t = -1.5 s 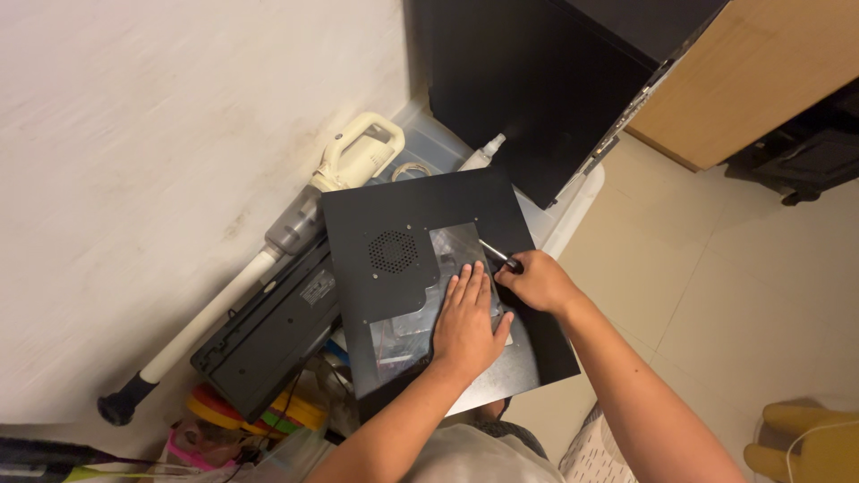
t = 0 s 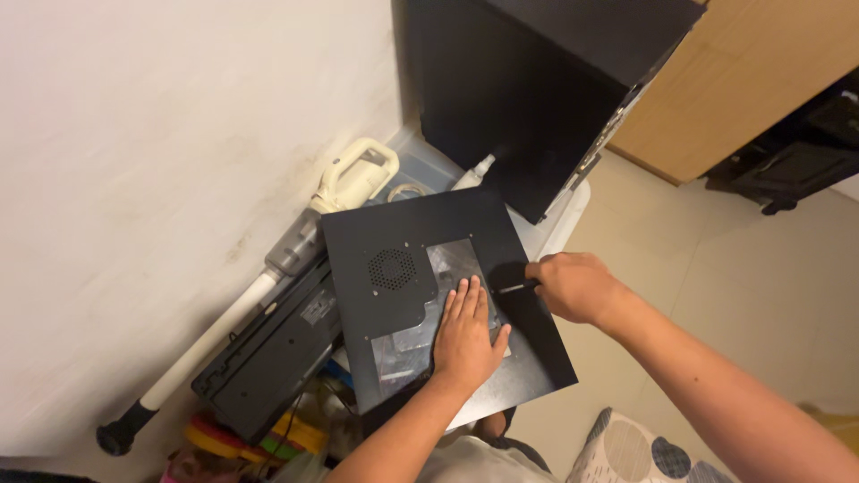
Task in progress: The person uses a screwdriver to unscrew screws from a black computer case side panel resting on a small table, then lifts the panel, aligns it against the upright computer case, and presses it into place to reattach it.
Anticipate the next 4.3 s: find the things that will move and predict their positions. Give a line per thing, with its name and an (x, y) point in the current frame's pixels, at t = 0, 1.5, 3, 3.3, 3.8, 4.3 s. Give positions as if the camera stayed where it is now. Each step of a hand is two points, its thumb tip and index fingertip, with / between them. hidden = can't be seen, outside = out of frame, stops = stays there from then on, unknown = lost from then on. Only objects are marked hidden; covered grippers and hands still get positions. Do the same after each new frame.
black-handled screwdriver: (529, 283) (510, 281) (503, 281) stops
right hand: (542, 292)/(534, 279) (532, 285)/(515, 276) (518, 278)/(510, 265) (502, 284)/(518, 277) stops

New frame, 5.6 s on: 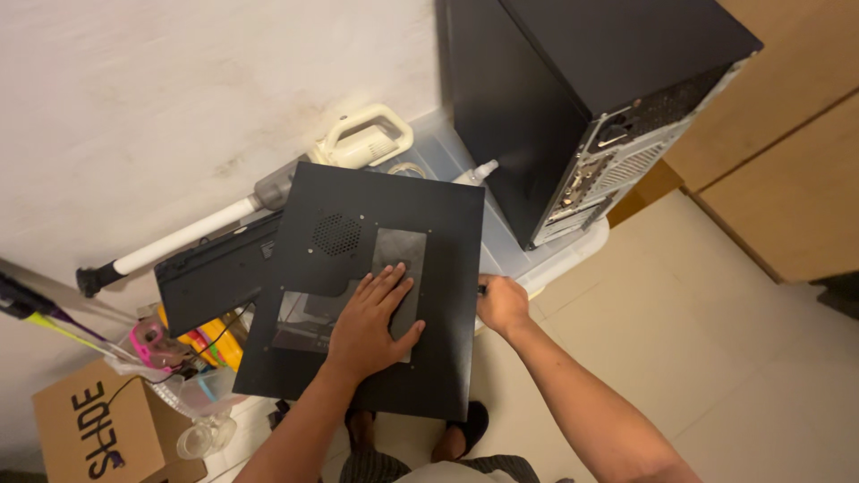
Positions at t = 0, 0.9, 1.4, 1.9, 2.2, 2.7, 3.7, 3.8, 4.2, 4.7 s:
black-handled screwdriver: (482, 288) (530, 313) (561, 328) (474, 386) (469, 380) (457, 383) (474, 396) (467, 391) (460, 381) (460, 380)
left hand: (419, 323)/(409, 278) (420, 323)/(414, 280) (431, 327)/(427, 281) (442, 333)/(438, 285) (444, 334)/(440, 286) stops
right hand: (472, 292)/(467, 282) (471, 289)/(476, 282) (541, 324)/(538, 326) (454, 382)/(455, 378) (450, 378)/(453, 376) (446, 380)/(456, 375) (478, 414)/(485, 394) (472, 410)/(475, 393) (473, 395)/(472, 393) (478, 399)/(476, 392)

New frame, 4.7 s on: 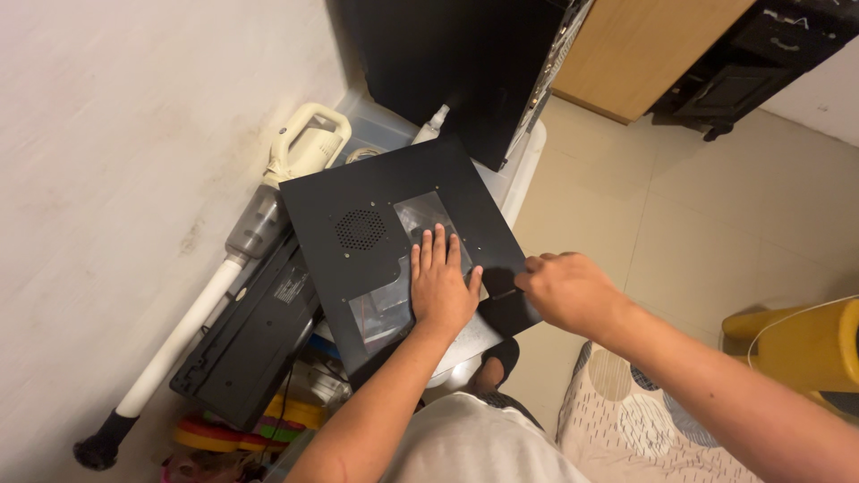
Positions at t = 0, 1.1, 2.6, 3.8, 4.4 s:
black-handled screwdriver: (517, 290) (500, 294) (502, 296) (556, 241) (501, 220)
right hand: (540, 292)/(534, 290) (525, 285)/(528, 288) (516, 297)/(524, 293) (556, 246)/(556, 253) (496, 224)/(494, 221)

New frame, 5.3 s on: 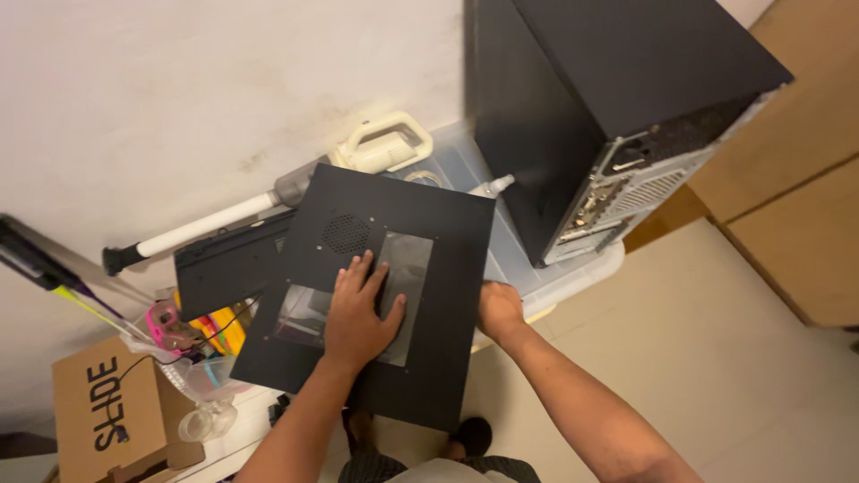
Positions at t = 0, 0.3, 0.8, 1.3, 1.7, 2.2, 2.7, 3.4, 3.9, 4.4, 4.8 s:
black-handled screwdriver: hidden hidden hidden (509, 286) (575, 299) (546, 286) (460, 243) (436, 243) (429, 244) (450, 228) (430, 242)
left hand: (399, 297)/(384, 264) (404, 297)/(388, 263) (409, 298)/(394, 263) (413, 298)/(396, 264) (415, 304)/(405, 271) (416, 310)/(416, 279) (424, 317)/(424, 284) stops
right hand: (472, 301)/(470, 298) (471, 300)/(473, 296) (476, 302)/(478, 293) (496, 283)/(504, 278) (553, 291)/(556, 293) (520, 282)/(523, 286) (447, 251)/(451, 242) (440, 255)/(442, 247) (441, 255)/(439, 248) (447, 245)/(451, 236) (444, 253)/(439, 242)

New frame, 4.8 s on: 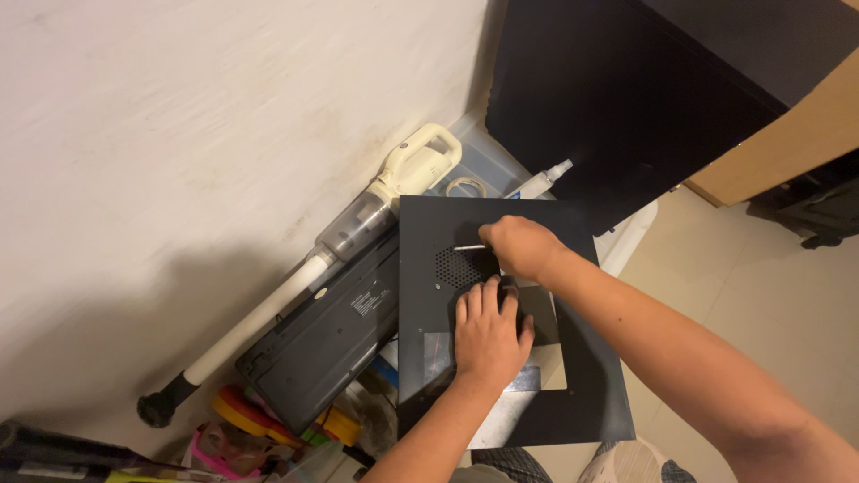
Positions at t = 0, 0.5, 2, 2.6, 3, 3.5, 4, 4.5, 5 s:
black-handled screwdriver: (483, 247) (491, 240) (518, 233) (507, 240) (504, 241) (503, 241) (502, 241) (500, 242) (562, 251)
right hand: (502, 253)/(492, 244) (496, 248)/(499, 245) (534, 235)/(528, 229) (521, 230)/(520, 224) (521, 231)/(516, 227) (514, 233)/(520, 229) (518, 236)/(517, 228) (506, 235)/(514, 226) (506, 233)/(520, 224)

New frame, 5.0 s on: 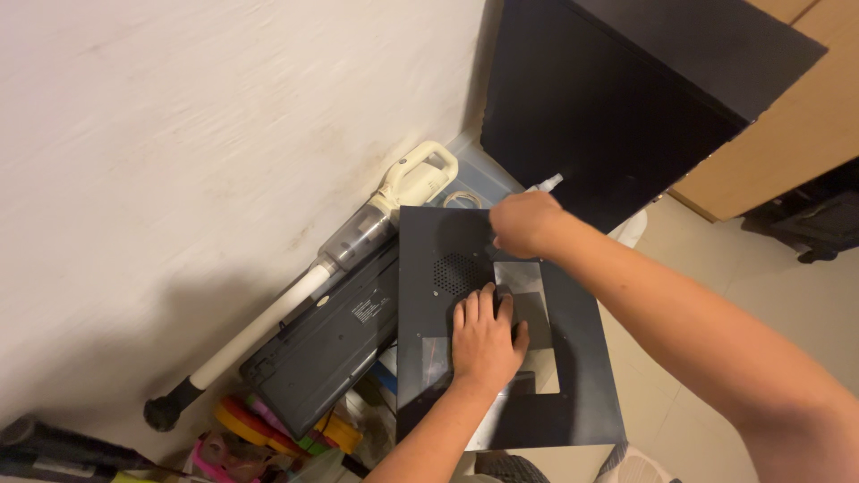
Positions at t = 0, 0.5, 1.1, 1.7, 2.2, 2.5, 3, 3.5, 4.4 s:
black-handled screwdriver: (554, 262) (613, 271) (578, 300) (527, 282) hidden hidden hidden (567, 258) (482, 283)
left hand: (522, 327)/(504, 297) (510, 325)/(493, 296) (467, 321)/(446, 293) (463, 322)/(443, 294) (452, 318)/(431, 289) (441, 316)/(433, 291) (450, 315)/(446, 294) (455, 311)/(452, 292) (471, 308)/(464, 288)
right hand: (499, 245)/(512, 236) (613, 269)/(610, 287) (572, 300)/(561, 294) (517, 301)/(521, 293) (526, 300)/(523, 291) (520, 295)/(516, 285) (529, 302)/(526, 296) (553, 265)/(547, 265) (479, 292)/(488, 291)

